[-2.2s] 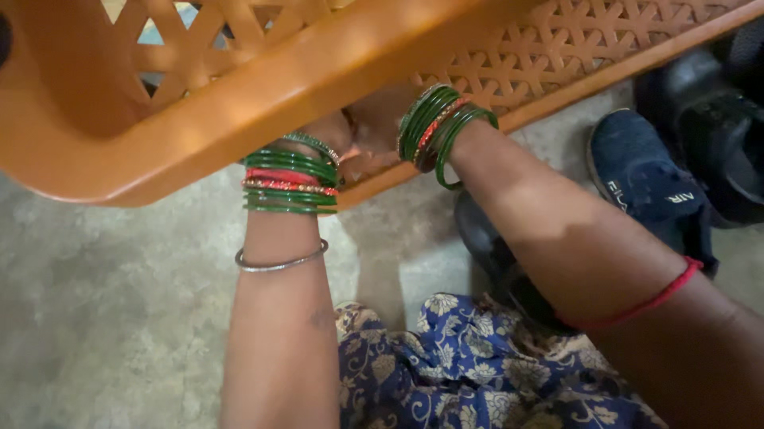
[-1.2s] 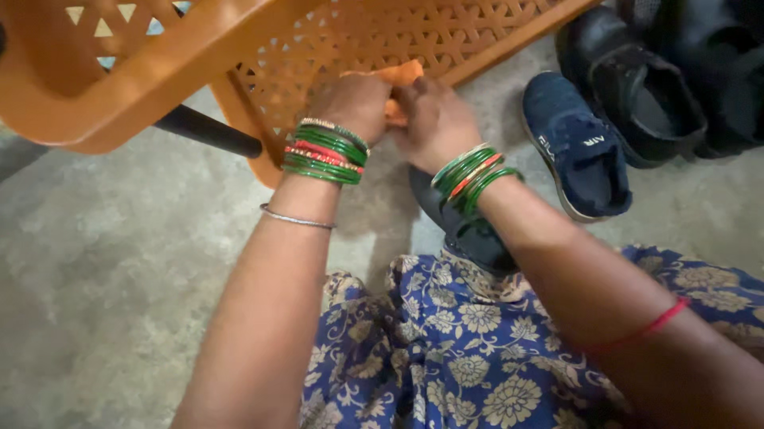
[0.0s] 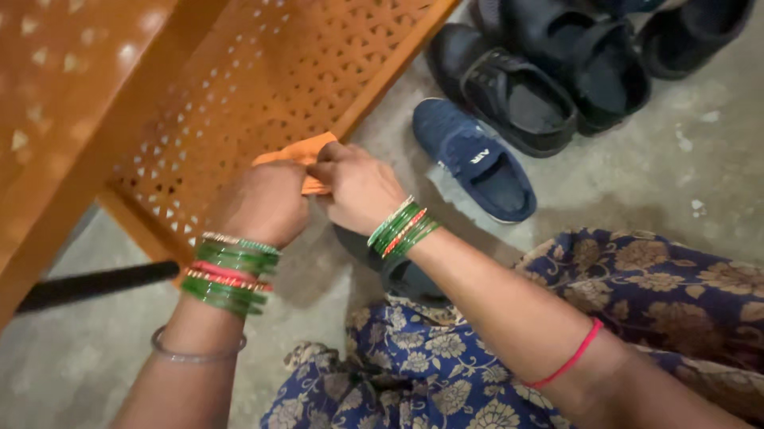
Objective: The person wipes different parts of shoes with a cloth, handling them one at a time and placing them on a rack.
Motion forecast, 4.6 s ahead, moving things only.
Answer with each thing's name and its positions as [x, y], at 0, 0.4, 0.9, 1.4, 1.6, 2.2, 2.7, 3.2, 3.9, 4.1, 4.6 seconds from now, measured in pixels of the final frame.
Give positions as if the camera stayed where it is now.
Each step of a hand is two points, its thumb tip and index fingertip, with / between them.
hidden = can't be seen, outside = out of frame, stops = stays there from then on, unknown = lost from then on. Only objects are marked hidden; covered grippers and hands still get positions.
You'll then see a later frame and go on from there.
orange cloth: [303, 161] outside [355, 74] outside outside outside [351, 23] [288, 167] [333, 244] [363, 240] [395, 233]
left hand: [294, 192]/[299, 175] [380, 28]/outside [344, 102]/[342, 102] unknown
right hand: [324, 191]/[310, 167] [398, 51]/outside [367, 115]/[366, 79] outside [404, 30]/outside outside [373, 79]/[362, 27] [310, 204]/[293, 166] [348, 249]/[366, 233] [378, 247]/[377, 223] [396, 247]/[392, 220]

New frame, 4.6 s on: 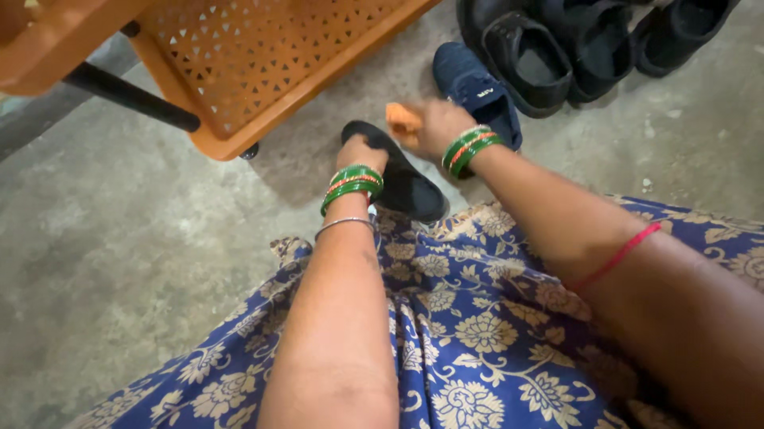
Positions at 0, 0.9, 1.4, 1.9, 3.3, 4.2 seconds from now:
orange cloth: [403, 123] [475, 88] [474, 112] [500, 28] outside hidden
navy blue FILA AIR sneaker: [477, 93] [477, 93] [477, 93] [477, 93] [562, 47] hidden
left hand: [381, 151]/[369, 140] [484, 100]/[458, 88] [446, 93]/[452, 105] [464, 110]/[450, 110] outside unknown
right hand: [401, 134]/[403, 111] [493, 96]/[496, 84] [492, 107]/[497, 100] [520, 50]/[516, 15] outside unknown

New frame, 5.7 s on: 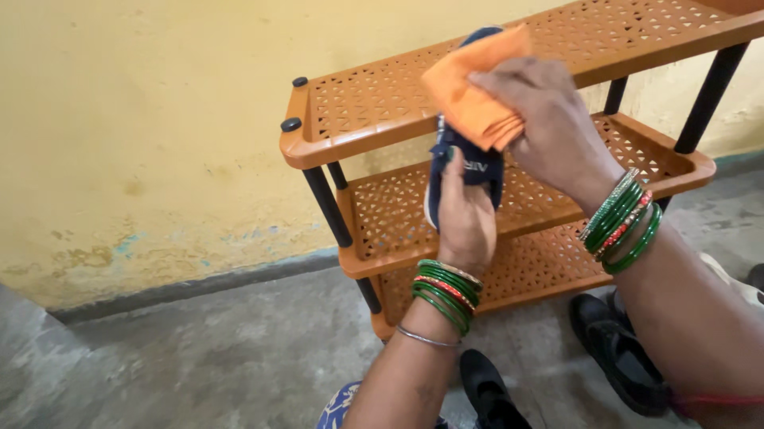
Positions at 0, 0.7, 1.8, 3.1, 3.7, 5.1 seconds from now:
orange cloth: [477, 87] [522, 81] [544, 53] [540, 57] [518, 151] [511, 135]
navy blue FILA AIR sneaker: [468, 149] [480, 125] [451, 84] [479, 105] [438, 97] [482, 114]
left hand: [451, 152]/[466, 120] [435, 148]/[477, 118] [419, 93]/[453, 54] [433, 107]/[465, 82] [371, 106]/[416, 78] [442, 128]/[480, 99]
right hand: [500, 118]/[486, 66] [543, 104]/[516, 65] [555, 94]/[538, 42] [552, 94]/[537, 55] [534, 157]/[499, 131] [537, 143]/[508, 113]

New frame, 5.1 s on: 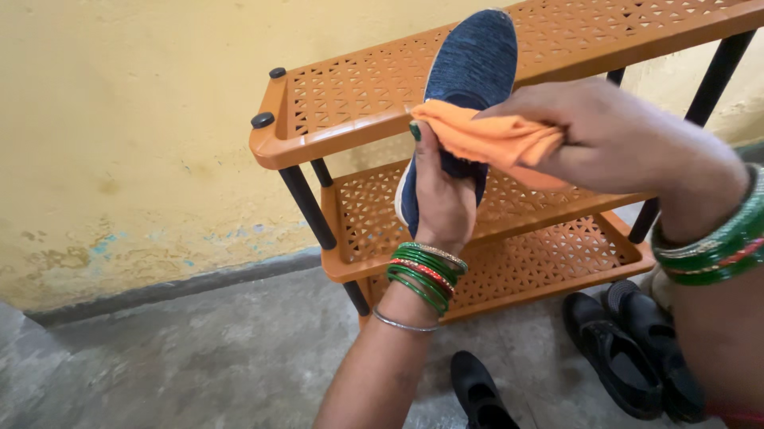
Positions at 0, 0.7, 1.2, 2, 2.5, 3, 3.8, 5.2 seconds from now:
orange cloth: [489, 136] [451, 167] [457, 141] [521, 58] [459, 117] [465, 86] [499, 186] [505, 148]
navy blue FILA AIR sneaker: [463, 113] [484, 125] [462, 177] [487, 146] [414, 102] [434, 105] [413, 74] [385, 22]
left hand: [419, 128]/[461, 97] [510, 174]/[512, 159] [520, 186]/[514, 189] [484, 151]/[497, 132] [382, 111]/[414, 86] [434, 91]/[474, 68] [367, 80]/[432, 68] [344, 5]/outside
right hand: [516, 144]/[486, 113] [501, 163]/[459, 142] [508, 150]/[461, 123] [570, 83]/[520, 50] [471, 162]/[452, 112] [468, 122]/[473, 69] [523, 201]/[491, 178] [520, 172]/[489, 142]

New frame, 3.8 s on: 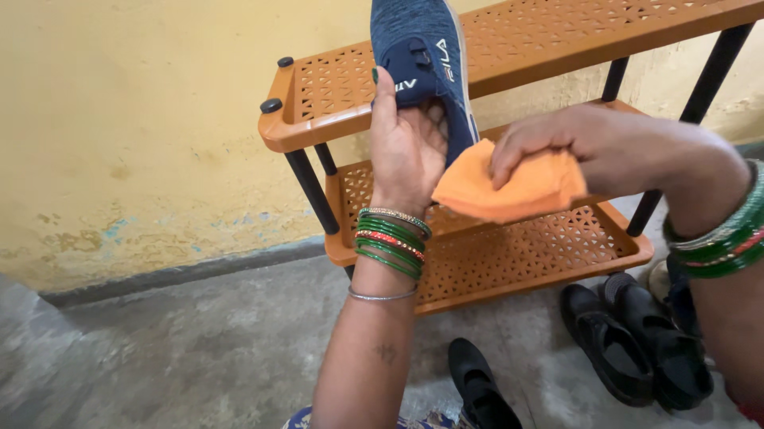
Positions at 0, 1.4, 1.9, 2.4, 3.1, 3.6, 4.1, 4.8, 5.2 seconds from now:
orange cloth: [507, 184] [514, 145] [492, 130] [559, 31] [580, 25] [520, 150] [589, 23] [564, 39] [514, 108]
navy blue FILA AIR sneaker: [424, 69] [398, 15] [425, 28] [470, 57] [473, 67] [431, 45] [500, 84] [504, 117] [500, 113]
left hand: [378, 74]/[443, 63] outside [380, 34]/[443, 10] [411, 36]/[478, 19] [384, 37]/[485, 29] [349, 29]/[435, 13] [523, 142]/[525, 111] [531, 171]/[528, 148] [523, 174]/[526, 161]
right hand: [531, 199]/[500, 174] [529, 169]/[499, 138] [506, 147]/[491, 105] [559, 51]/[562, 14] [580, 38]/[576, 10] [537, 159]/[510, 126] [603, 43]/outside [585, 69]/[576, 21] [559, 120]/[522, 85]

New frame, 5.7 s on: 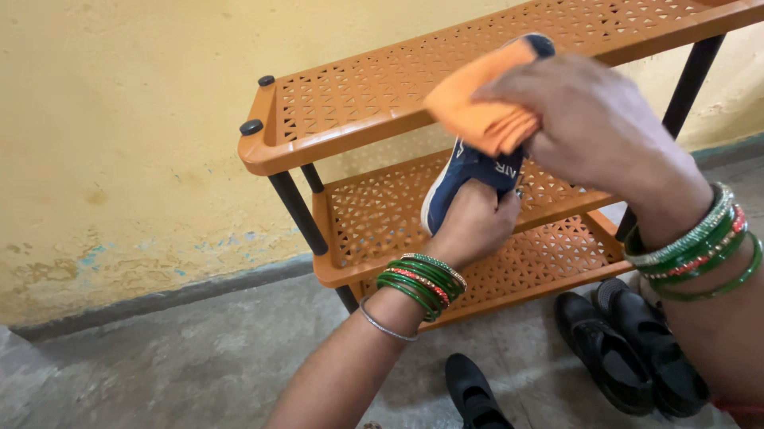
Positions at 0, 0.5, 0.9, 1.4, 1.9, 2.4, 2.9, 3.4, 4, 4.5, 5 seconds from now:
orange cloth: [481, 100] [530, 44] [490, 118] [504, 100] [484, 141] [564, 67] [547, 64] [492, 97] [499, 116] [531, 163] [517, 234]
navy blue FILA AIR sneaker: [481, 155] [479, 117] [421, 87] [394, 75] [433, 61] [466, 96] [514, 122] [479, 189] [476, 186] [467, 163] [461, 170]
left hand: [514, 190]/[513, 178] [509, 160]/[497, 113] [388, 80]/[425, 66] [325, 62]/[372, 39] [385, 62]/[420, 38] [586, 150]/[541, 136] [550, 123]/[551, 123] [459, 106]/[485, 102] [436, 104]/[463, 102] [425, 100]/[450, 105] [423, 98]/[446, 105]
right hand: [533, 111]/[486, 79] [576, 54]/[537, 22] [508, 129]/[487, 103] [506, 129]/[501, 90] [461, 176]/[489, 118] [557, 152]/[558, 28] [578, 121]/[540, 55] [532, 124]/[493, 75] [553, 121]/[504, 101] [567, 181]/[526, 166] [556, 221]/[509, 228]

